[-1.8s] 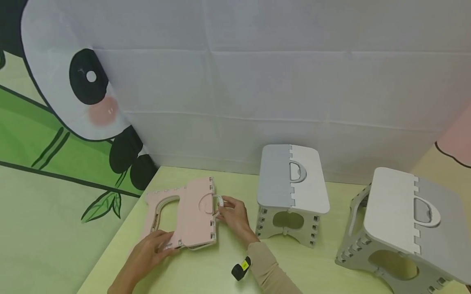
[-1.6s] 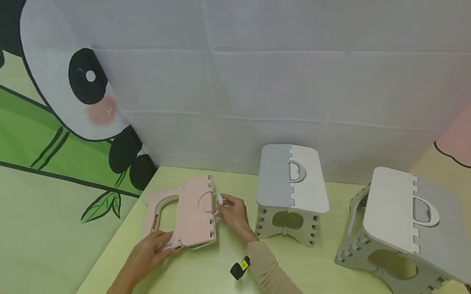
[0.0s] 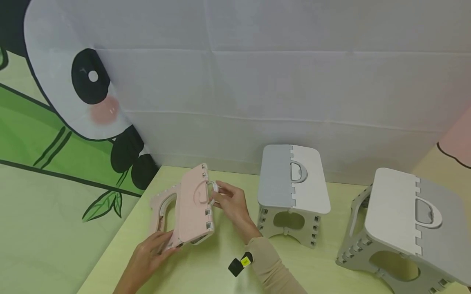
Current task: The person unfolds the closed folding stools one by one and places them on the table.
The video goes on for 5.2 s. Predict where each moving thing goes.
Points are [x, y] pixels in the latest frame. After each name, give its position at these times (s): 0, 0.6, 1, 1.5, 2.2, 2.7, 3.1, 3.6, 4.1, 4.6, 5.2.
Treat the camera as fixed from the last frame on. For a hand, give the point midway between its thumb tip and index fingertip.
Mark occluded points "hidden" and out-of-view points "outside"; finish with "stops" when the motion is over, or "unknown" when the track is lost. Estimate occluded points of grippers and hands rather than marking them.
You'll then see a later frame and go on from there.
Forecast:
left hand: [169, 241] [171, 241] [173, 240] [176, 238] [179, 238] [181, 238] [182, 237] [183, 236] [186, 235] [188, 234] [192, 235]
right hand: [208, 187] [206, 182] [204, 180] [201, 177] [196, 173] [193, 171] [190, 170] [187, 169] [184, 169] [181, 169] [177, 170]

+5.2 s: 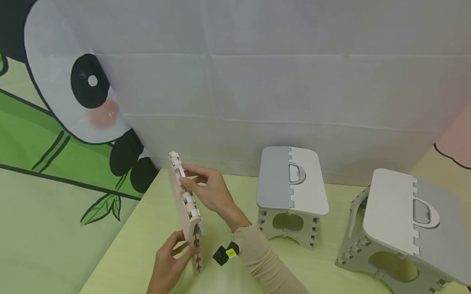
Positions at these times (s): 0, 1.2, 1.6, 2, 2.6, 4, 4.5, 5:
right hand: [175, 173] [167, 178] [169, 178] [170, 180] [174, 182] [188, 200] [192, 206] [195, 211]

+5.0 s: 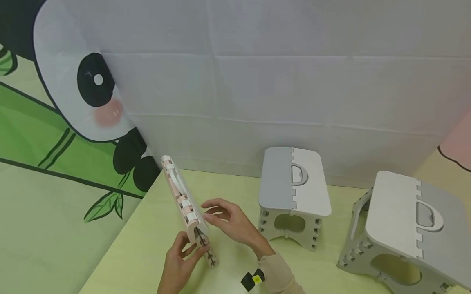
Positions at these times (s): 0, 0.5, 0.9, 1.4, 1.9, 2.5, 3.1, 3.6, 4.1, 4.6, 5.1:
left hand: [197, 238] [196, 238] [196, 239] [196, 239] [197, 239] [196, 241] [198, 242] [196, 243] [194, 243] [192, 245] [190, 246]
right hand: [198, 210] [200, 217] [200, 224] [200, 230] [199, 235] [195, 236] [199, 235] [204, 234] stops

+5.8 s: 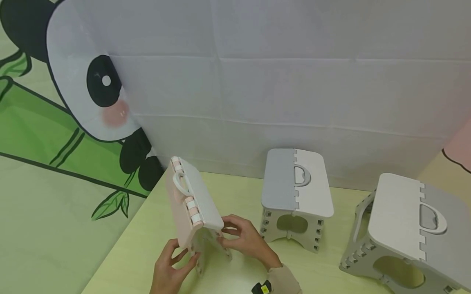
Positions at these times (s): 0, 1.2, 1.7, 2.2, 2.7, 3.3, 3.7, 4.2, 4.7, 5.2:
left hand: [189, 246] [181, 249] [177, 250] [175, 251] stops

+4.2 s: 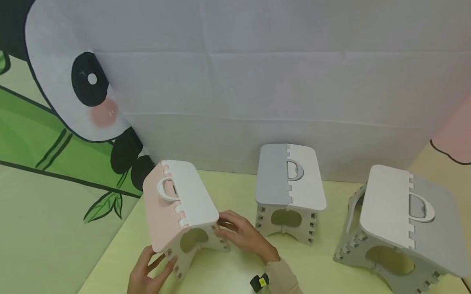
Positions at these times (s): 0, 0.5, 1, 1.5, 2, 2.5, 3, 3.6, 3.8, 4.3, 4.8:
left hand: [166, 251] [166, 250] [168, 250] [166, 247] [158, 243] [152, 241] [150, 240] [158, 235] [162, 235] [168, 235] [167, 236]
right hand: [208, 226] [208, 226] [207, 225] [207, 223] [210, 216] [211, 213] [209, 210] [202, 212] [201, 213] [198, 217] [195, 222]

